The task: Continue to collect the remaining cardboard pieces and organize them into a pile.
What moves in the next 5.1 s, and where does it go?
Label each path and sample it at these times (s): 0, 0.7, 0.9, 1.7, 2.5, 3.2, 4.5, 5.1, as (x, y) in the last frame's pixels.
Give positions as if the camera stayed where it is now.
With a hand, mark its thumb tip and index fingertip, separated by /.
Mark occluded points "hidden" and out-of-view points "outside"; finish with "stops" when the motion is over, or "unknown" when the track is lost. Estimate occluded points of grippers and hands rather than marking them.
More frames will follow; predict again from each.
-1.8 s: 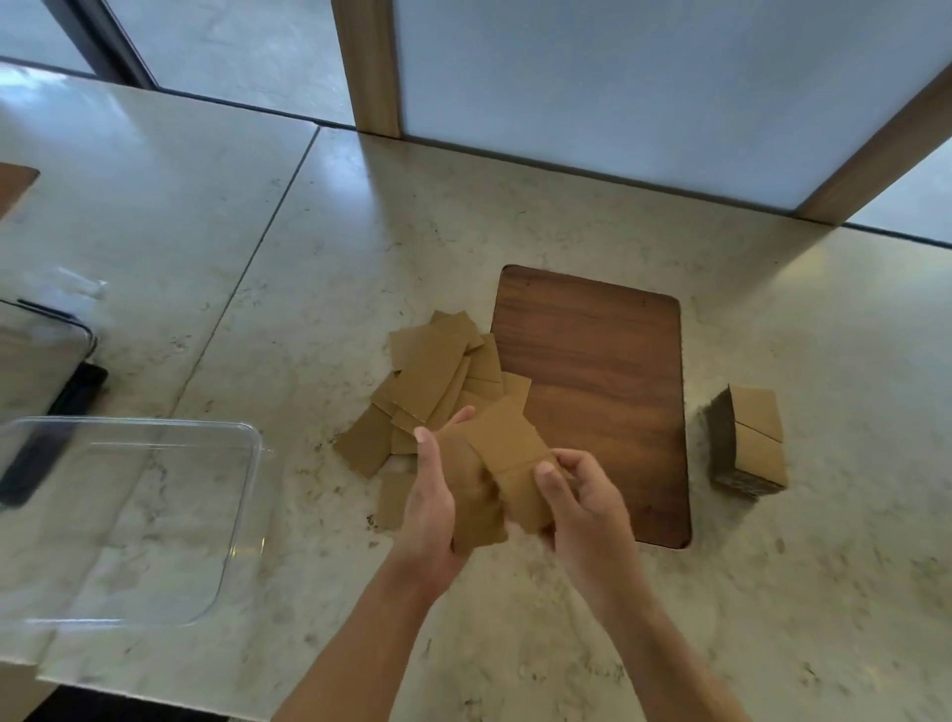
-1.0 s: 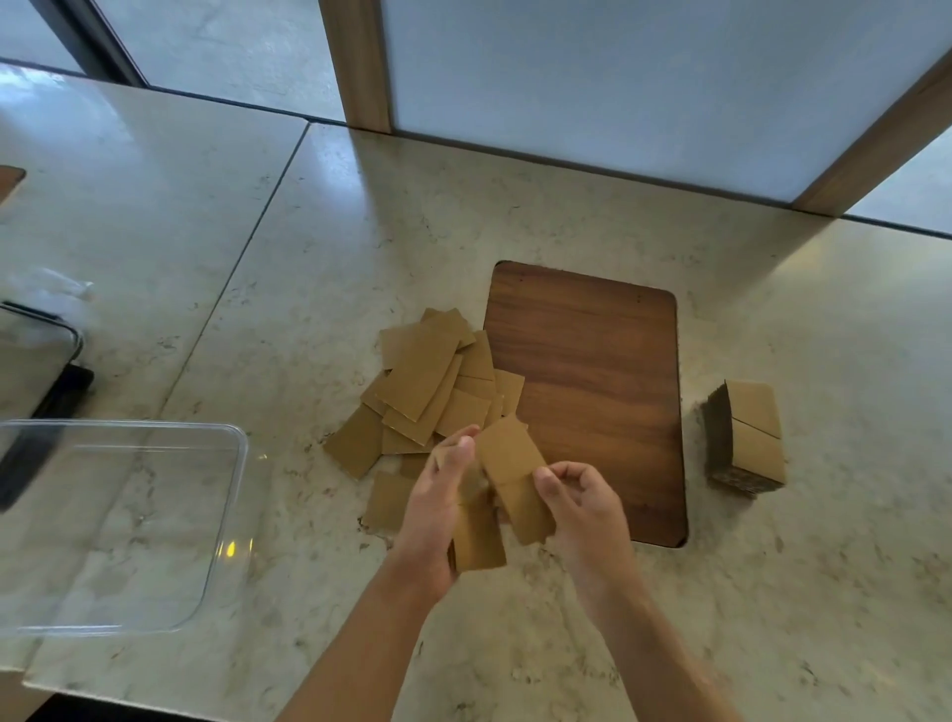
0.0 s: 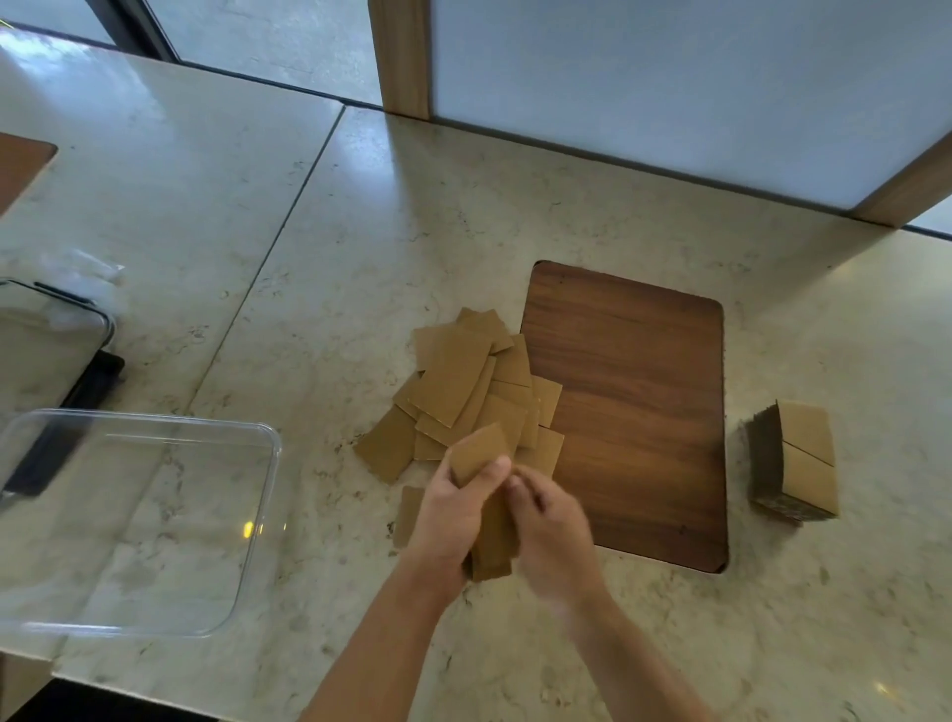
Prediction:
thick bunch of cardboard sleeves: (486, 499) (361, 551) (413, 534) (414, 525) (379, 392) (417, 359) (400, 373) (381, 375)
left hand: (503, 457)/(495, 437) (366, 492)/(357, 473) (422, 459)/(425, 446) (435, 450)/(425, 434) (381, 339)/(375, 332) (439, 330)/(440, 302) (406, 336)/(430, 333) (393, 326)/(386, 321)
right hand: (513, 474)/(490, 471) (452, 508)/(467, 523) (479, 468)/(449, 479) (467, 465)/(440, 484) (464, 320)/(479, 324) (458, 346)/(419, 345) (452, 388)/(421, 386) (502, 349)/(518, 347)

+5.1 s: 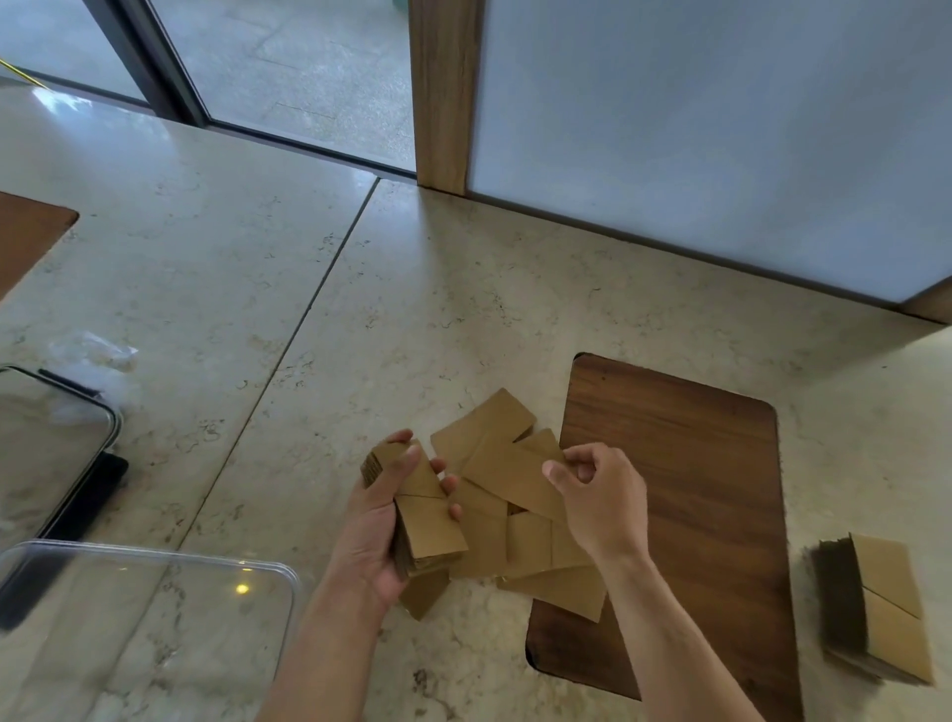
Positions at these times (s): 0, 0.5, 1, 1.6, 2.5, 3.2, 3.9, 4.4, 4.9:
thick bunch of cardboard sleeves: (418, 506) (474, 529) (486, 525) (495, 551) (452, 534) (506, 545) (436, 631) (478, 674) (489, 652)
brown cardboard sleeve: hidden hidden hidden hidden hidden outside (556, 706) (553, 610) (507, 612)
left hand: (435, 455)/(423, 435) (489, 454)/(499, 459) (501, 467)/(493, 435) (535, 527)/(494, 459) (468, 487)/(445, 457) (536, 493)/(526, 470) (453, 572)/(445, 536) (500, 634)/(485, 556) (488, 576)/(513, 556)
right hand: (545, 461)/(560, 456) (597, 478)/(579, 483) (557, 476)/(547, 475) (573, 488)/(586, 472) (547, 449)/(573, 440) (573, 479)/(559, 478) (561, 652)/(579, 701) (560, 596)/(572, 582) (559, 622)/(511, 608)

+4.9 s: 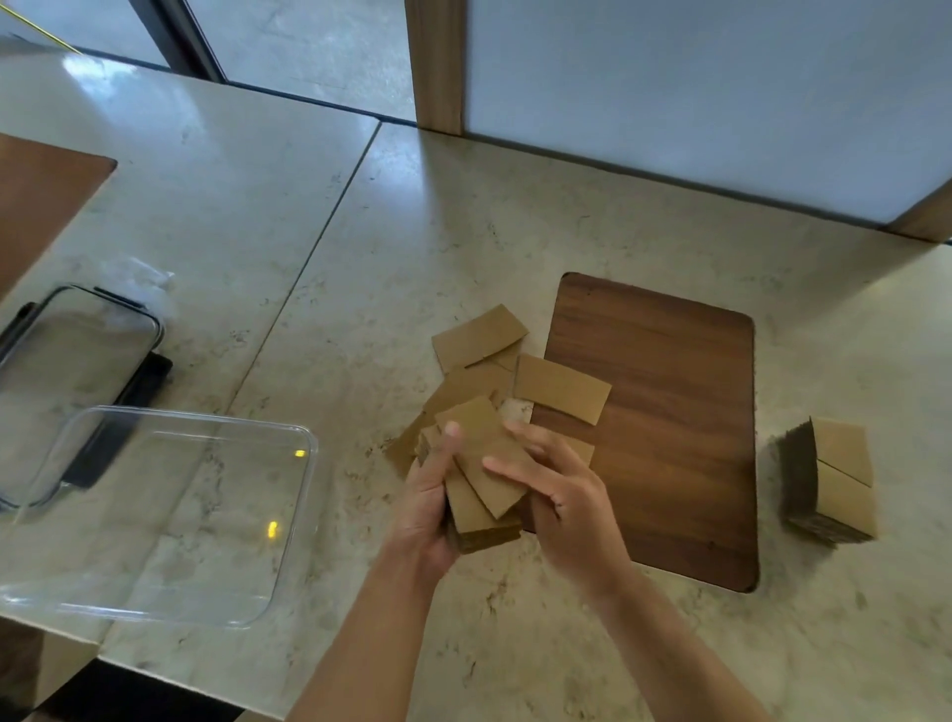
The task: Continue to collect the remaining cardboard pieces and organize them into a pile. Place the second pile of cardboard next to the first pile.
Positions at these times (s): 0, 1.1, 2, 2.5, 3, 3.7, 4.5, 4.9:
thick bunch of cardboard sleeves: (473, 494) (477, 486) (443, 445) (491, 440) (482, 411) (659, 428) (777, 422) (894, 459)
brown cardboard sleeve: (568, 448) hidden (529, 445) hidden hidden hidden hidden hidden
left hand: (469, 425)/(498, 430) (474, 398)/(507, 412) (446, 406)/(433, 385) (503, 414)/(480, 386) (497, 375)/(473, 362) (665, 472)/(669, 393) (769, 443)/(767, 415) (864, 451)/(844, 468)
right hand: (534, 473)/(491, 456) (486, 417)/(479, 409) (525, 451)/(548, 416) (509, 414)/(501, 426) (582, 366)/(569, 391) (657, 473)/(656, 414) (789, 470)/(783, 405) (910, 459)/(894, 461)

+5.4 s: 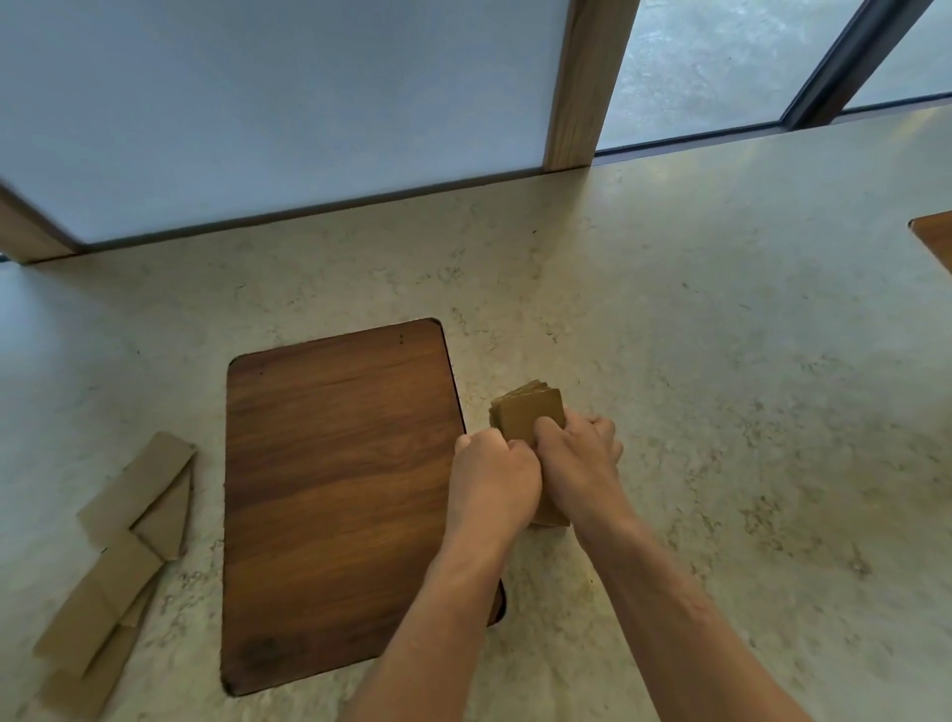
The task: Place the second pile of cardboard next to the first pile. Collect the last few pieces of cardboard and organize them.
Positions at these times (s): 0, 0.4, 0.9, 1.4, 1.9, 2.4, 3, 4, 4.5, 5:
thick bunch of cardboard sleeves: (530, 432) (542, 452) stops
thin bunch of cardboard sleeves: hidden hidden (120, 571) (68, 595) outside (30, 631) (67, 618) (112, 695) (81, 637) (132, 637)
brown cardboard sleeve: (137, 488) (137, 488) (137, 488) (137, 488) (118, 485) (18, 575) (140, 512) (189, 631) (203, 697) (211, 581)
left hand: (506, 439)/(516, 451) (456, 426)/(482, 446) (70, 611)/(58, 594) (52, 610)/(36, 621) (9, 623)/outside outside/(84, 555) (43, 604)/(74, 565) (146, 701)/(169, 632) (25, 636)/(81, 556) (62, 576)/(162, 555)
right hand: (542, 428)/(528, 434) (555, 411)/(587, 386) (163, 533)/(175, 519) (51, 562)/(44, 532) (108, 526)/(130, 457) (54, 570)/outside (177, 528)/(102, 522) (116, 630)/(159, 628) (142, 639)/(170, 649) (226, 560)/(225, 521)

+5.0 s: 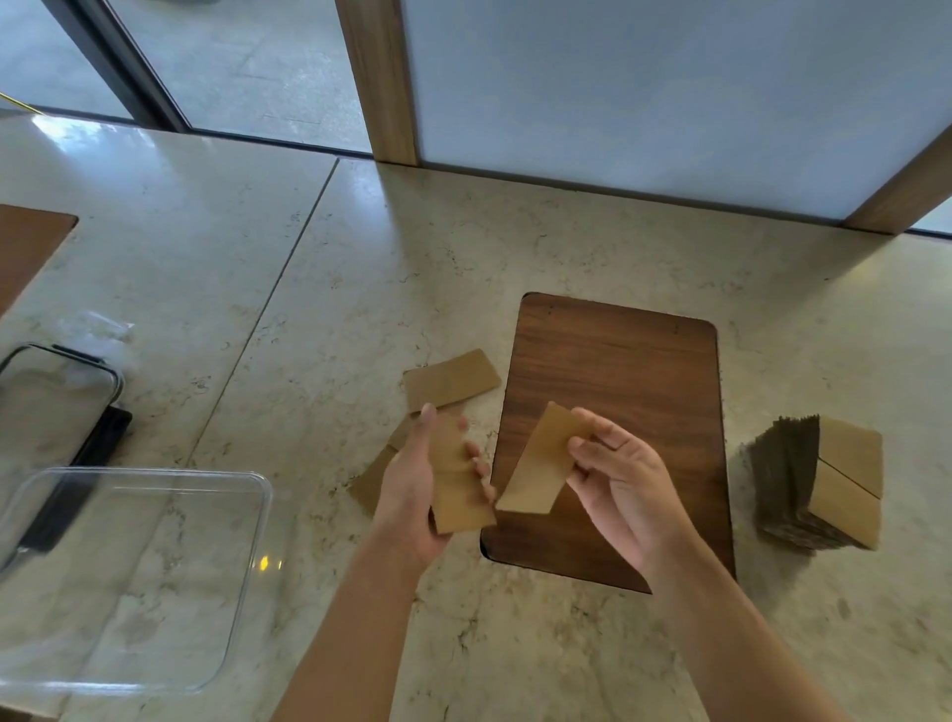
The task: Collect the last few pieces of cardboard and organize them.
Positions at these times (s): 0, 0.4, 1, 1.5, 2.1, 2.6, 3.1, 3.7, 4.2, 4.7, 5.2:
thin bunch of cardboard sleeves: (455, 473) (498, 495) (478, 476) (476, 515) (379, 533) (379, 516) (350, 505) (392, 470) (365, 500) (347, 513) (382, 550)
brown cardboard sleeve: (541, 459) (568, 452) (536, 420) (520, 465) (399, 506) (406, 478) hidden hidden hidden hidden hidden
brown cardboard sleeve: (451, 381) (451, 381) (451, 381) (451, 381) (451, 381) (451, 381) (434, 387) (449, 400) (398, 475) hidden hidden
brown cardboard sleeve: (381, 472) (381, 472) (381, 472) (381, 472) (381, 472) (381, 472) (381, 472) hidden hidden (417, 418) hidden
left hand: (439, 404)/(475, 423) (520, 436)/(539, 451) (511, 455)/(509, 428) (489, 430)/(524, 447) (351, 449)/(432, 457) (338, 437)/(436, 449) (351, 448)/(358, 439) (367, 382)/(409, 396) (356, 416)/(416, 431) (335, 449)/(348, 444) (381, 479)/(393, 467)
right hand: (572, 447)/(568, 416) (579, 447)/(612, 435) (572, 430)/(563, 435) (514, 460)/(533, 406) (398, 484)/(390, 438) (417, 441)/(390, 409) (443, 416)/(427, 357) (450, 377)/(444, 400) (410, 459)/(372, 473) (398, 430)/(449, 372) (391, 464)/(366, 465)

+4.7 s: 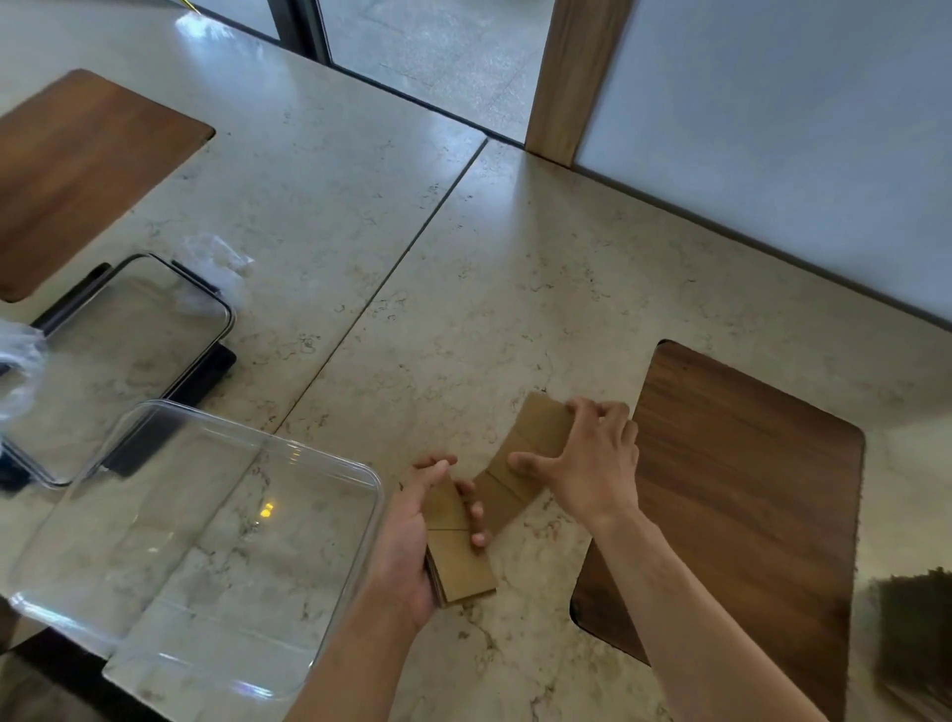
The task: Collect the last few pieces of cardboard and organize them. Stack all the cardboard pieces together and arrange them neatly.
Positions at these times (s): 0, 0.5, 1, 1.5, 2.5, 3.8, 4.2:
thin bunch of cardboard sleeves: (452, 539) (479, 590) (458, 601) (694, 584) outside outside outside
brown cardboard sleeve: hidden (511, 470) (561, 494) hidden hidden hidden hidden
left hand: (454, 465)/(463, 461) (496, 513)/(501, 498) (426, 488)/(472, 519) (726, 512)/(728, 534) outside outside outside
right hand: (506, 454)/(567, 403) (502, 495)/(478, 489) (560, 466)/(583, 440) (722, 581)/(690, 558) outside outside outside

